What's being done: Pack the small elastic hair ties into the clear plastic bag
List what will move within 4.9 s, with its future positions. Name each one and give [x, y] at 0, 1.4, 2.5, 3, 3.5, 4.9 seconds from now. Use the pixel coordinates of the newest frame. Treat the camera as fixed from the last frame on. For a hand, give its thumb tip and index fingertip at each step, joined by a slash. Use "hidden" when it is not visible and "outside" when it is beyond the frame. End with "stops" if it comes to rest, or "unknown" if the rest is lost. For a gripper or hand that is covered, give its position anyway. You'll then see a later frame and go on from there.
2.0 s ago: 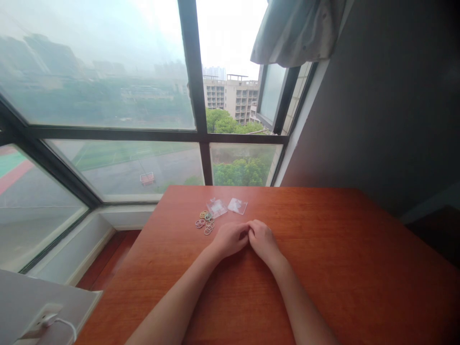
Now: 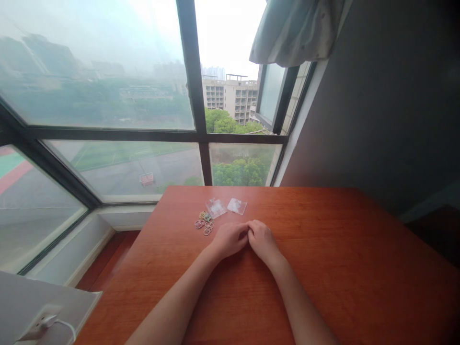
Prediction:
clear plastic bag: [216, 208] [220, 211] [243, 233] [237, 228] [231, 223] [230, 219]
flat clear plastic bag with white print: [237, 206] [237, 206] [256, 220] [255, 220] [249, 224] [251, 221]
bunch of small colorful hair ties: [204, 223] hidden [225, 249] [224, 245] [224, 245] [243, 255]
left hand: [246, 236]/[248, 236] [218, 214]/[221, 204] [240, 231]/[242, 218] [228, 219]/[229, 214] [226, 210]/[223, 210] [234, 243]/[241, 244]
right hand: [252, 230]/[246, 233] [240, 231]/[238, 214] [256, 230]/[252, 225] [254, 229]/[251, 227] [249, 234]/[245, 229] [252, 233]/[249, 229]

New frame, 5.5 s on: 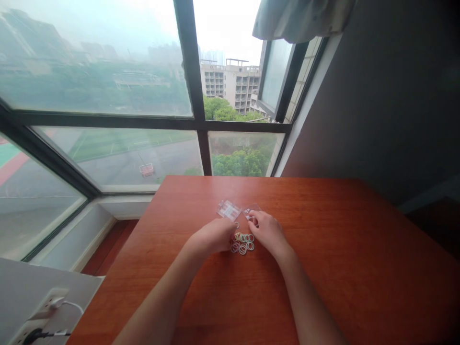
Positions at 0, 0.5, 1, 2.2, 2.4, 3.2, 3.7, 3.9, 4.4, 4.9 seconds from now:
clear plastic bag: [229, 211] [231, 209] [239, 214] [237, 211] stops
bunch of small colorful hair ties: [243, 243] [244, 243] [244, 243] [244, 243] [244, 243] [242, 242] [237, 236] stops
left hand: [226, 244]/[231, 243] [233, 221]/[233, 221] [228, 223]/[233, 226] [227, 220]/[229, 224] [226, 220]/[228, 223] [226, 216]/[227, 216] [223, 212]/[225, 214] [221, 211]/[221, 214] [223, 209]/[222, 211] [223, 210]/[223, 211]
right hand: [252, 223]/[248, 219] [253, 223]/[248, 221] [254, 222]/[245, 217] [262, 216]/[263, 217] [262, 216]/[263, 216] [247, 254]/[246, 239] [248, 229]/[246, 227] [258, 229]/[257, 234] [257, 229]/[257, 233] [250, 229]/[248, 230]

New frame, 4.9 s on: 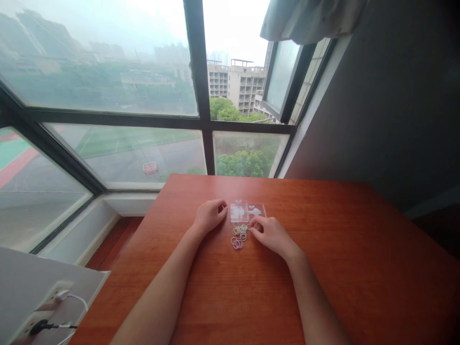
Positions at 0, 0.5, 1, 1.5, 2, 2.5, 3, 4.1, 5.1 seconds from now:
small pastel hair tie: hidden hidden hidden [250, 212] [248, 212] [238, 204] hidden hidden hidden
left hand: [226, 209]/[226, 210] [226, 209]/[226, 211] [226, 209]/[227, 210] [225, 203]/[225, 205] [245, 215]/[247, 217] [234, 205]/[234, 207] [229, 205]/[230, 204] [236, 211]/[241, 208] [229, 206]/[233, 202]
right hand: [253, 229]/[251, 231] [249, 232]/[247, 232] [250, 227]/[247, 228] [254, 216]/[251, 217] [253, 215]/[251, 216] [253, 215]/[251, 215] [258, 223]/[255, 225] [252, 221]/[250, 222] [252, 219]/[250, 220]

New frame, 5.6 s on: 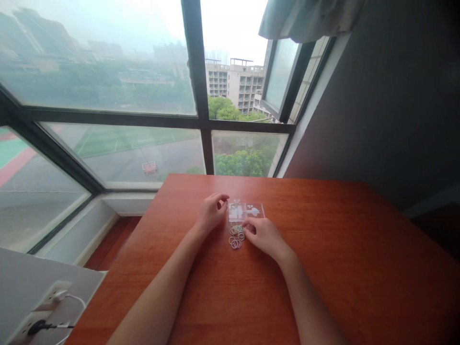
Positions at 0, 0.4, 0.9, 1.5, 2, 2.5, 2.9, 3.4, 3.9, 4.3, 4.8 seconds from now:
small pastel hair tie: hidden hidden hidden [248, 212] [247, 211] [234, 204] hidden hidden hidden hidden hidden
small pastel hair tie: hidden hidden hidden hidden hidden hidden hidden hidden [243, 223] [247, 215] [233, 203]
left hand: [226, 203]/[230, 200] [227, 203]/[230, 200] [228, 204]/[232, 202] [245, 211]/[246, 212] [244, 212]/[244, 213] [230, 203]/[231, 202] [228, 204]/[231, 203] [229, 204]/[233, 203] [233, 208]/[238, 206] [243, 218]/[248, 217] [227, 203]/[230, 203]
right hand: [247, 229]/[243, 229] [252, 228]/[249, 229] [247, 231]/[245, 233] [252, 217]/[249, 216] [253, 215]/[251, 214] [252, 217]/[249, 216] [250, 222]/[247, 221] [246, 230]/[246, 232] [247, 224]/[245, 225] [250, 219]/[248, 220] [250, 221]/[248, 222]

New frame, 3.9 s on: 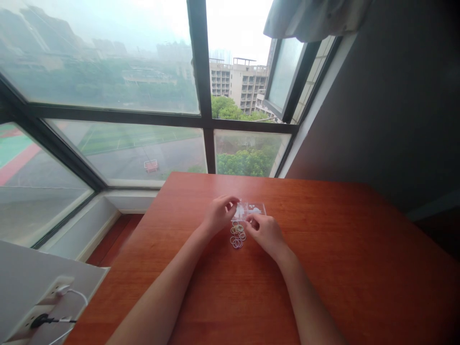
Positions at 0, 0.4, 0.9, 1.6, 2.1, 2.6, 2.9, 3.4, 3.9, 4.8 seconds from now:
small pastel hair tie: [244, 222] [248, 215] [235, 202] hidden hidden hidden hidden hidden hidden hidden
left hand: [235, 207]/[240, 205] [244, 217]/[249, 217] [229, 202]/[232, 202] [229, 202]/[233, 200] [229, 202]/[233, 201] [230, 203]/[234, 202] [230, 203]/[234, 201] [240, 208]/[244, 207] [243, 209]/[244, 210] [231, 202]/[233, 202]
right hand: [249, 223]/[247, 224] [251, 219]/[250, 219] [251, 220]/[249, 221] [245, 230]/[241, 229] [245, 230]/[242, 231] [246, 223]/[243, 223] [246, 224]/[242, 223] [252, 214]/[250, 215] [254, 213]/[251, 214] [248, 224]/[244, 223]

